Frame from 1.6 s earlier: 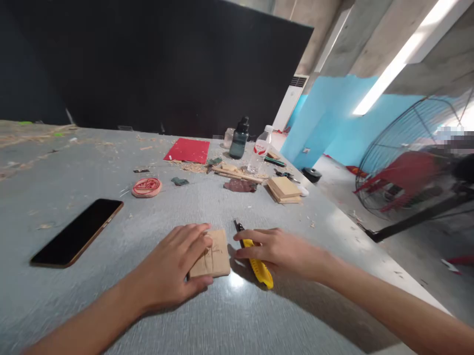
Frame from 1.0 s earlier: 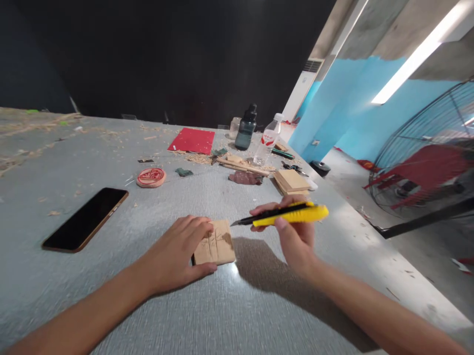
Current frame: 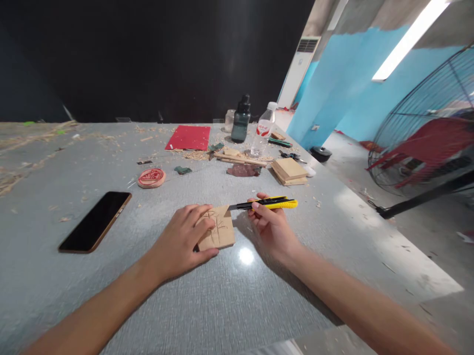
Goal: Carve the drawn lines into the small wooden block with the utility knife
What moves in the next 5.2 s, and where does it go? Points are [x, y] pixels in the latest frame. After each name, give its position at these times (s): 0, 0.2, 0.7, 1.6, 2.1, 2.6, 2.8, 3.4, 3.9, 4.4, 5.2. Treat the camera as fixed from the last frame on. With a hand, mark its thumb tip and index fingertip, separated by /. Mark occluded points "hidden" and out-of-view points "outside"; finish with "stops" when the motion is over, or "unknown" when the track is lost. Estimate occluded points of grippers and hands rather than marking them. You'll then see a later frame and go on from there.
yellow utility knife: [267, 204] [268, 204] [261, 201] [261, 213] [264, 214] [263, 216] [262, 216] [267, 219] [273, 224] [274, 229] [272, 228]
left hand: [217, 246]/[212, 229] [217, 247]/[217, 231] [218, 248]/[213, 228] [220, 251]/[215, 222] [221, 250]/[214, 221] [219, 250]/[214, 219] [219, 249]/[214, 219] [220, 250]/[212, 222] [221, 251]/[213, 224] [218, 249]/[213, 220] [220, 250]/[215, 223]
right hand: [252, 201]/[260, 195] [252, 201]/[260, 192] [249, 205]/[255, 193] [242, 212]/[251, 206] [241, 213]/[249, 212] [242, 215]/[248, 213] [241, 215]/[246, 212] [249, 213]/[249, 213] [252, 218]/[248, 223] [247, 220]/[245, 229] [247, 220]/[246, 226]

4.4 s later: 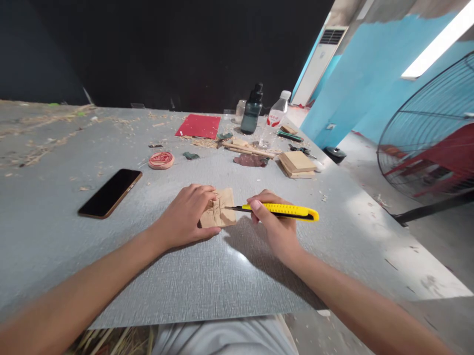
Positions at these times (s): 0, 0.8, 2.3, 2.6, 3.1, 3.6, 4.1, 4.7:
yellow utility knife: [275, 209] [273, 209] [267, 200] [268, 198] [266, 200] [267, 200] [272, 201] [273, 209]
right hand: [249, 199]/[247, 208] [249, 200]/[248, 205] [246, 199]/[248, 196] [248, 196]/[251, 195] [247, 199]/[248, 197] [247, 198]/[248, 197] [260, 186]/[256, 200] [248, 202]/[251, 203]

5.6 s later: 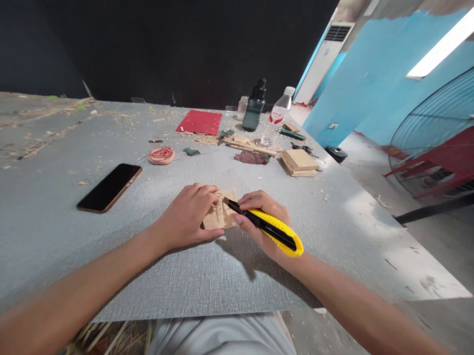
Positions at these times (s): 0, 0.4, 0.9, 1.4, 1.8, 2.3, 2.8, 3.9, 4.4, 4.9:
yellow utility knife: [262, 223] [260, 245] [264, 243] [262, 241] [264, 243] [266, 247] [264, 247] [272, 239] [280, 195] [276, 203]
right hand: [235, 214]/[240, 212] [234, 230]/[240, 231] [239, 226]/[241, 229] [238, 225]/[239, 230] [240, 226]/[240, 230] [239, 227]/[242, 233] [238, 229]/[240, 235] [244, 222]/[244, 229] [260, 183]/[267, 178] [250, 195]/[255, 201]

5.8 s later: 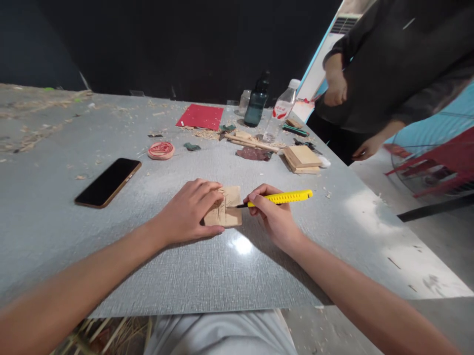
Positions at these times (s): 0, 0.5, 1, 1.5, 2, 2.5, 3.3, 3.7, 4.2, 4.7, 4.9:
right hand: [249, 194]/[253, 200] [250, 191]/[255, 199] [249, 190]/[255, 199] [247, 189]/[253, 198] [251, 189]/[259, 197] [253, 189]/[263, 199] [251, 188]/[257, 196] [251, 188]/[257, 197] [255, 186]/[259, 194] [255, 186]/[263, 198] [253, 189]/[261, 199]

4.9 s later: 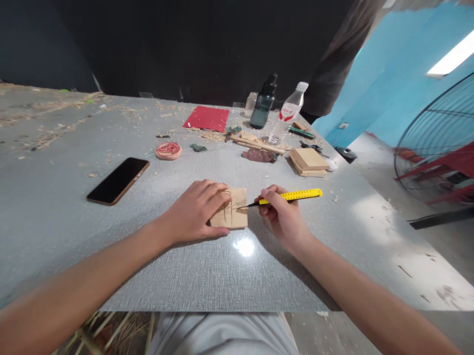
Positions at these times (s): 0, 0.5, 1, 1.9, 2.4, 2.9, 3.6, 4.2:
right hand: [260, 191]/[267, 201] [254, 192]/[260, 201] [259, 190]/[267, 199] [255, 193]/[261, 201] [254, 192]/[256, 199] [258, 190]/[262, 197] [251, 193]/[255, 200] [257, 190]/[262, 201]

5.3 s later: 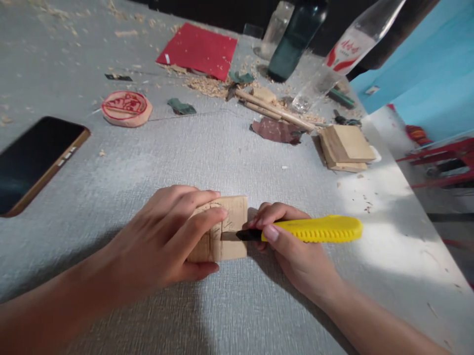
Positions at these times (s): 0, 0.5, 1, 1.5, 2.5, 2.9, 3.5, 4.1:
yellow utility knife: [298, 232] [300, 232] [310, 239] [322, 232] [337, 229] [328, 234] [335, 250] [332, 243]
left hand: [217, 252]/[224, 217] [215, 255]/[226, 213] [218, 254]/[226, 210] [218, 255]/[225, 213] [214, 252]/[221, 214] [214, 251]/[222, 218] [217, 254]/[222, 216] [221, 255]/[224, 204]
right hand: [259, 223]/[262, 231] [261, 222]/[265, 232] [264, 231]/[266, 235] [280, 217]/[284, 231] [302, 210]/[305, 225] [289, 214]/[291, 231] [275, 224]/[277, 245] [264, 219]/[279, 243]

